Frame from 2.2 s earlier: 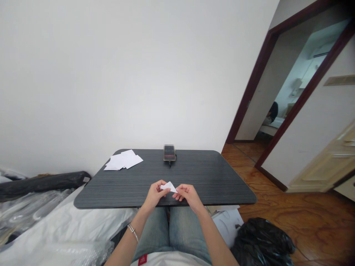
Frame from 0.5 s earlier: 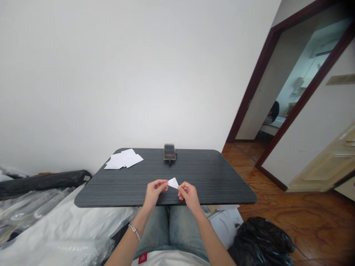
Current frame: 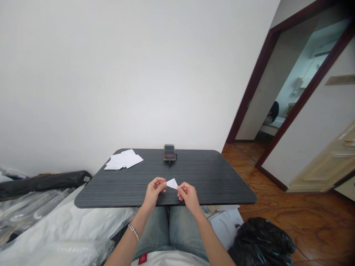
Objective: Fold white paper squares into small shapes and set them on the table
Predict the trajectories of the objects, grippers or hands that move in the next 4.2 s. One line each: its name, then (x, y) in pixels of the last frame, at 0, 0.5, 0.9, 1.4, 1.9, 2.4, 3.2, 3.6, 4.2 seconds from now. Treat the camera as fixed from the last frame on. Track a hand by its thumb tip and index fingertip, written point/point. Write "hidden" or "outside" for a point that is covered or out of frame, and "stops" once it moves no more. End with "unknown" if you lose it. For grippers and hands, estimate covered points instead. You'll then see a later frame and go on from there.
left hand: (166, 183)/(166, 181) (167, 185)/(165, 180) (167, 186)/(166, 182) (170, 189)/(169, 184) (169, 188)/(169, 183) (166, 184)/(167, 181) (167, 184)/(168, 183) (168, 185)/(168, 183) (171, 187)/(171, 189)

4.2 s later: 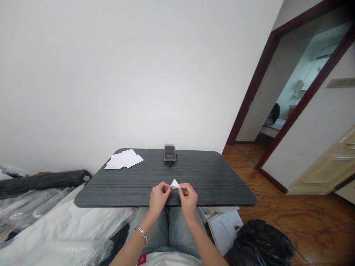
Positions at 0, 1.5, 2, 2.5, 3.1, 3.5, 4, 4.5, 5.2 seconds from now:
small folded white paper: (175, 184) (173, 191) (173, 192) (173, 192) (172, 193) (173, 190) (169, 194) (171, 188) (172, 189)
left hand: (171, 187)/(171, 190) (174, 189)/(175, 194) (176, 194)/(173, 195) (174, 191)/(172, 192) (170, 185)/(170, 190) (174, 191)/(172, 195) (171, 187)/(169, 192) (176, 193)/(175, 190) (174, 191)/(174, 187)
right hand: (181, 188)/(179, 188) (180, 191)/(175, 190) (178, 191)/(175, 189) (177, 188)/(176, 191) (177, 188)/(176, 192) (178, 187)/(177, 191) (173, 192)/(173, 197) (176, 188)/(176, 195) (176, 189)/(176, 195)

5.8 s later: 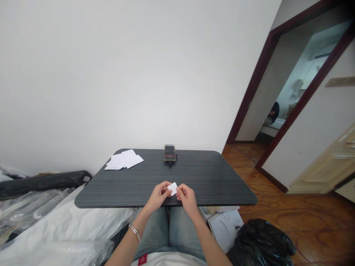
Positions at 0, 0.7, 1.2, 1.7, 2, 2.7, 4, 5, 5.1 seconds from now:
small folded white paper: (172, 188) (172, 191) (170, 195) (175, 188) stops
left hand: (174, 190)/(175, 188) (173, 188)/(172, 196) (172, 187)/(170, 193) (171, 191)/(172, 187) (172, 194)/(173, 189) (172, 191)/(172, 189) (172, 191)/(172, 193) stops

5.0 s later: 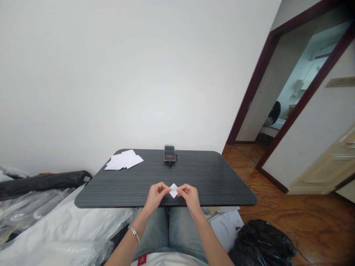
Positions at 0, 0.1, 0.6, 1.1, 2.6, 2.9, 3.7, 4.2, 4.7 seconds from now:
left hand: (171, 189)/(169, 192) (172, 189)/(169, 192) (171, 188)/(168, 191) (172, 189)/(170, 189) (170, 188)/(166, 191) (170, 187)/(166, 191) (167, 183)/(167, 186) (170, 187)/(169, 193) (172, 189)/(172, 194)
right hand: (177, 189)/(178, 191) (177, 189)/(178, 191) (176, 189)/(179, 191) (176, 190)/(178, 188) (173, 190)/(172, 195) (173, 190)/(172, 198) (173, 189)/(173, 198) (175, 188)/(175, 195) (175, 188)/(175, 194)

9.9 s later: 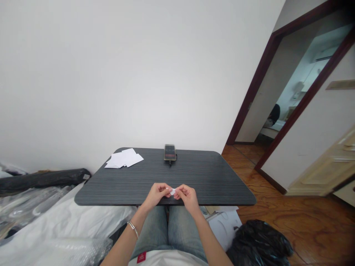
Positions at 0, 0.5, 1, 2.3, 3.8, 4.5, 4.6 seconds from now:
left hand: (172, 190)/(173, 191) (168, 183)/(173, 191) (172, 191)/(173, 193) stops

